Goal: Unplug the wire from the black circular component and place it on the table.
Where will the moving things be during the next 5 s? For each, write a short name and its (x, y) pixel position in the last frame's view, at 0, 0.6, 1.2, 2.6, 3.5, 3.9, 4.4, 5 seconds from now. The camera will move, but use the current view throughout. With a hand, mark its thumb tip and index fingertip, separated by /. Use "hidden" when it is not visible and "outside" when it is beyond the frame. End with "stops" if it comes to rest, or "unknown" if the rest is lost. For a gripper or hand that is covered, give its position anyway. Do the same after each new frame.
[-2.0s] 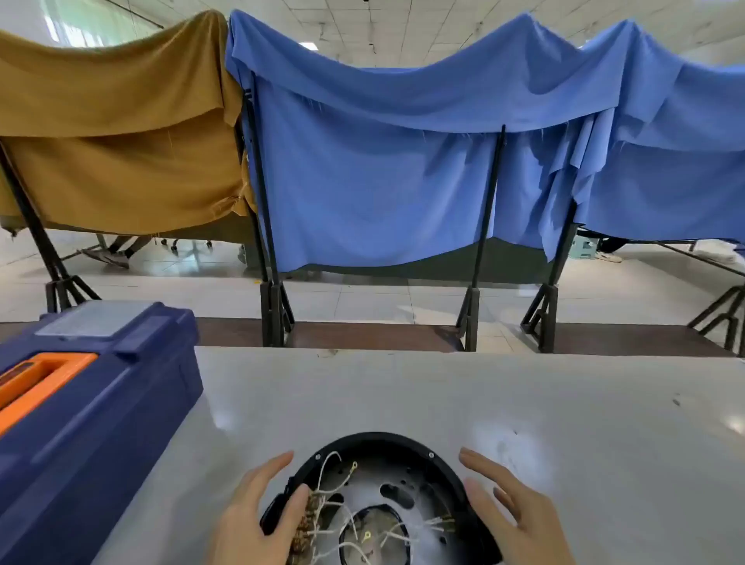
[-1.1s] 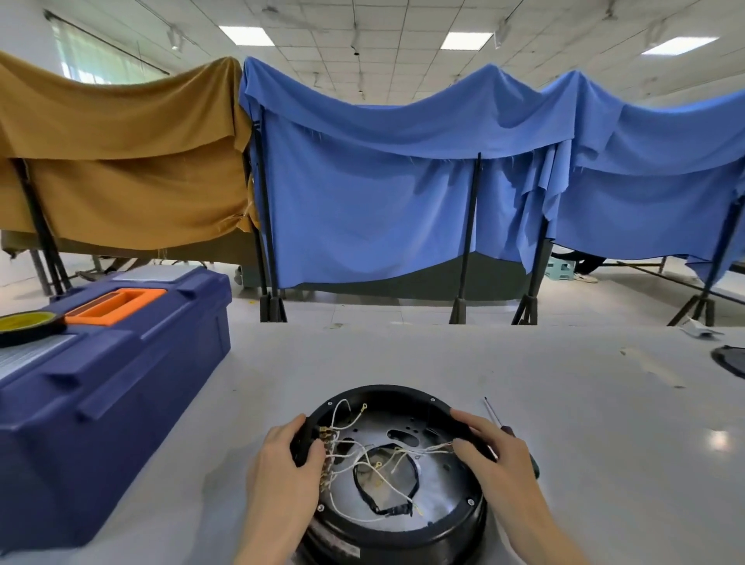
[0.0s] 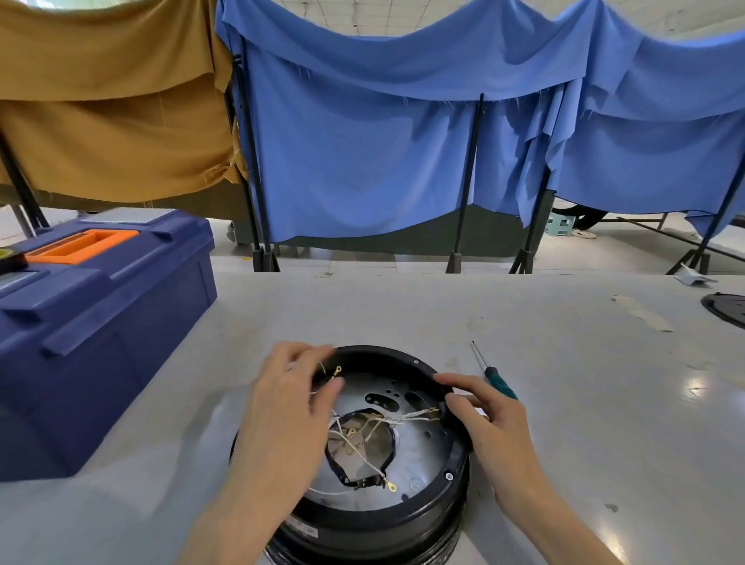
short white wire with brass terminals: (410, 414) (413, 412) (410, 411) (362, 354) hidden hidden hidden hidden
left hand: (342, 373)/(340, 338) (409, 408)/(405, 406) (420, 410)/(415, 403) (350, 359)/(364, 348) (429, 401)/(433, 394) (424, 398)/(426, 398) (413, 406)/(432, 374) (409, 400)/(425, 382)
right hand: (447, 397)/(433, 376) (439, 395)/(425, 377) (418, 372)/(404, 353) (417, 372)/(407, 355) (418, 373)/(405, 358) (417, 373)/(403, 359) (422, 378)/(407, 364) (421, 373)/(410, 361)

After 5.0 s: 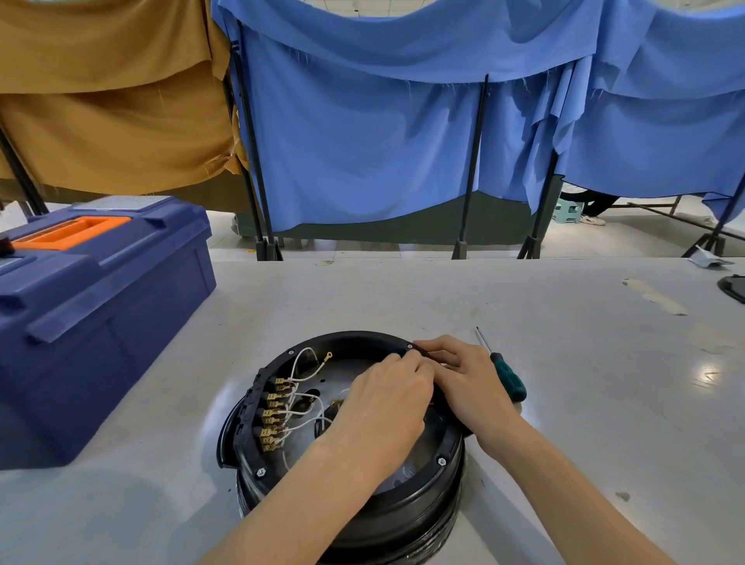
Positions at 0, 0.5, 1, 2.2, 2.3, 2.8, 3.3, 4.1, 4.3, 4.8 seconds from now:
short white wire with brass terminals: hidden hidden hidden hidden hidden (384, 343) (440, 294) (440, 325) stops
short white wire with brass terminals: (402, 404) (402, 404) (402, 404) (402, 404) (402, 404) (402, 404) (402, 404) (402, 404) (402, 404) (424, 405)
left hand: (408, 386)/(425, 368) (411, 388)/(422, 355) (405, 386)/(429, 353) (400, 390)/(422, 367) (377, 387)/(394, 373) (390, 294)/(402, 303) (392, 317)/(386, 277) (377, 338)/(380, 314) (403, 346)/(412, 343) (420, 393)/(419, 397)
right hand: (422, 358)/(410, 347) (424, 363)/(408, 348) (420, 361)/(410, 348) (418, 362)/(408, 349) (419, 360)/(409, 347) (425, 334)/(405, 349) (431, 327)/(432, 338) (452, 308)/(460, 339) (407, 335)/(408, 356) (412, 354)/(397, 337)

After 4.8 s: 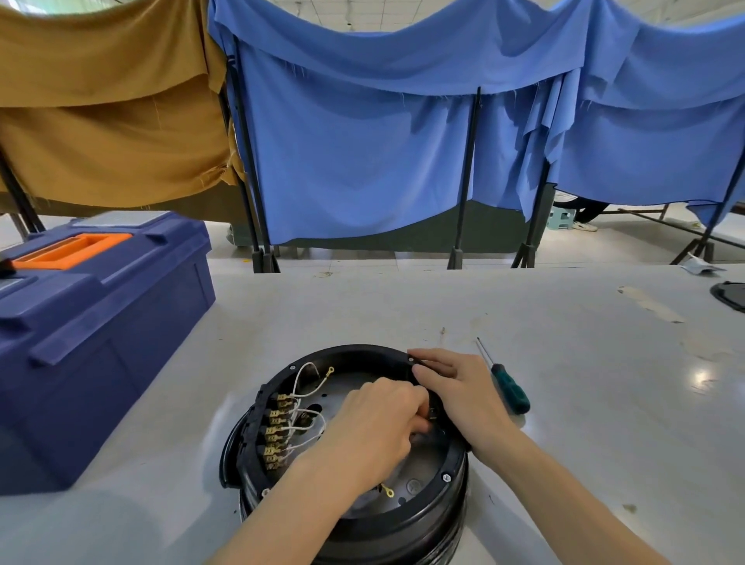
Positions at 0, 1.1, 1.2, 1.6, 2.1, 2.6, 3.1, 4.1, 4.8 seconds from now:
black circular appliance base: (352, 450) (349, 451) (349, 452) (351, 454) (347, 451) (351, 447) (352, 446) (401, 467) (400, 476)
short white wire with brass terminals: (428, 419) (427, 418) (429, 417) (427, 402) (409, 343) (461, 332) (456, 334) (448, 339) (448, 339)
left hand: (425, 408)/(424, 412) (405, 413)/(414, 417) (411, 416)/(417, 422) (418, 408)/(422, 418) (421, 320)/(419, 320) (364, 347)/(361, 325) (349, 339)/(355, 328) (332, 362)/(351, 356) (318, 380)/(332, 378)
right hand: (416, 368)/(401, 352) (416, 370)/(408, 354) (416, 370)/(408, 354) (414, 370)/(405, 354) (394, 362)/(395, 363) (458, 347)/(464, 346) (438, 348)/(447, 339) (441, 365)/(426, 354) (331, 414)/(332, 416)

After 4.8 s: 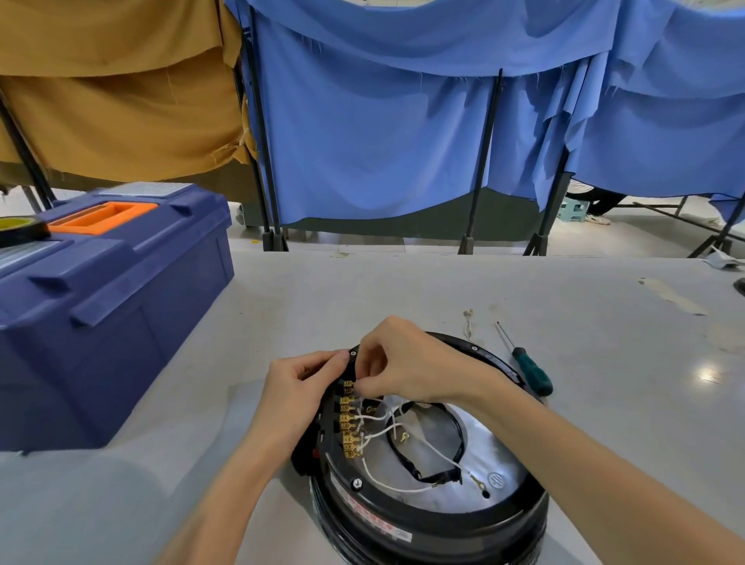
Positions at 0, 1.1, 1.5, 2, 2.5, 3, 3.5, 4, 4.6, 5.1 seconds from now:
short white wire with brass terminals: (359, 389) (354, 390) (354, 391) (361, 387) (350, 402) (351, 399) (352, 397) (354, 395) (367, 359) (368, 348)
left hand: (347, 353)/(362, 352) (342, 363)/(347, 353) (342, 363)/(348, 356) (343, 362)/(347, 356) (346, 371)/(354, 356) (345, 370)/(351, 355) (344, 369)/(350, 353) (344, 368)/(348, 355) (343, 369)/(347, 354) (369, 329)/(367, 327)
right hand: (361, 386)/(362, 388) (362, 390)/(361, 390) (367, 390)/(368, 392) (368, 379)/(365, 367) (344, 407)/(351, 403) (359, 389)/(362, 402) (365, 391)/(370, 403) (380, 386)/(377, 402) (375, 358)/(379, 362) (375, 345)/(375, 347)

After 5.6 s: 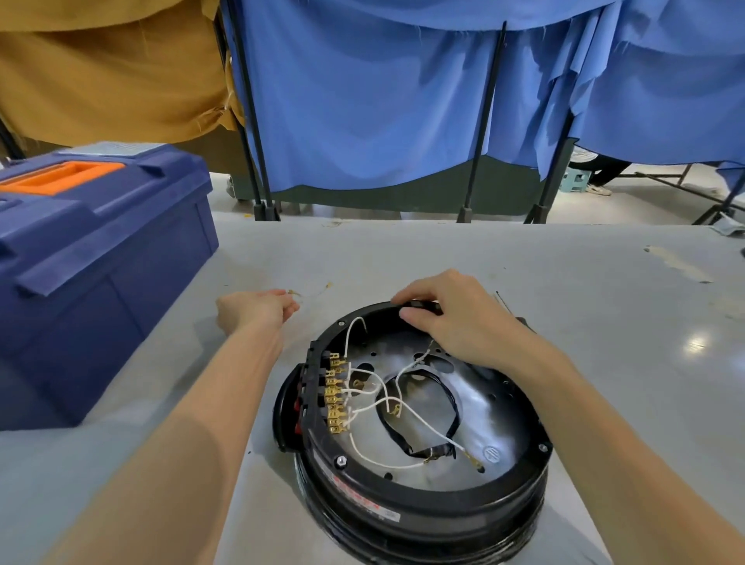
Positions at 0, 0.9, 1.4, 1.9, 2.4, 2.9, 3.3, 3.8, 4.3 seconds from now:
short white wire with brass terminals: (303, 294) (276, 299) stops
short white wire with brass terminals: hidden hidden (342, 396) (346, 392) (358, 352) (348, 317) (269, 303) (274, 305) (279, 308)
long white wire with ring terminal: (417, 416) (417, 416) (417, 416) (417, 416) (417, 416) (417, 416) (417, 416) (417, 416) (348, 427)
left hand: (293, 302)/(286, 295) (329, 313)/(341, 312) (338, 348)/(341, 313) (338, 347)/(340, 314) (339, 336)/(344, 311) (340, 307)/(338, 316) (269, 305)/(263, 308) (289, 311)/(301, 312) (341, 363)/(336, 319)
right hand: (403, 308)/(390, 299) (359, 341)/(351, 340) (335, 394)/(337, 396) (355, 383)/(352, 396) (355, 358)/(363, 359) (350, 341)/(352, 295) (355, 319)/(352, 298) (342, 370)/(342, 370) (333, 428)/(347, 418)

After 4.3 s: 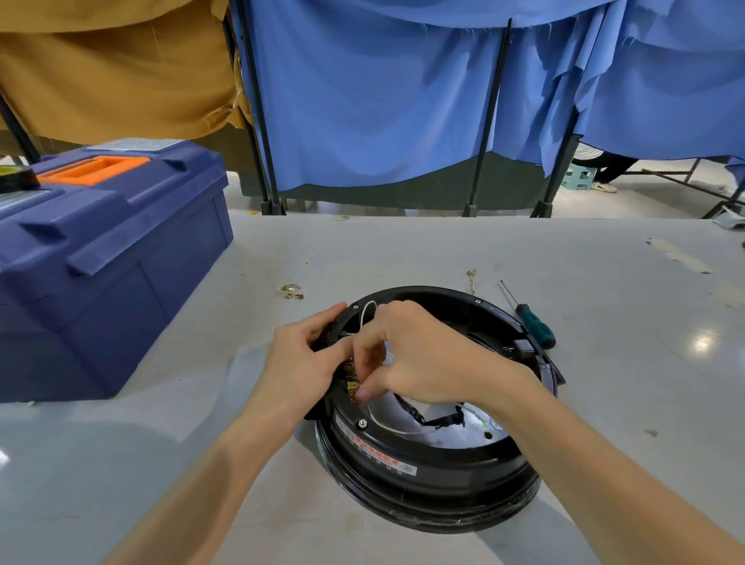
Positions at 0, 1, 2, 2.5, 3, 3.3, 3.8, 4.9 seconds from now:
long white wire with ring terminal: (365, 394) (440, 350) (305, 277) (306, 272) stops
left hand: (356, 341)/(350, 301) (367, 324)/(352, 292) (291, 290)/(286, 287) (317, 271)/(338, 282) (345, 318)/(353, 298) (342, 318)/(353, 301) (341, 318)/(354, 300) (350, 320)/(347, 305)
right hand: (350, 397)/(363, 388) (394, 344)/(407, 338) (399, 298)/(390, 300) (403, 301)/(389, 299) (357, 334)/(346, 329) (354, 342)/(353, 342) (365, 335)/(368, 337) (364, 349)/(363, 357)

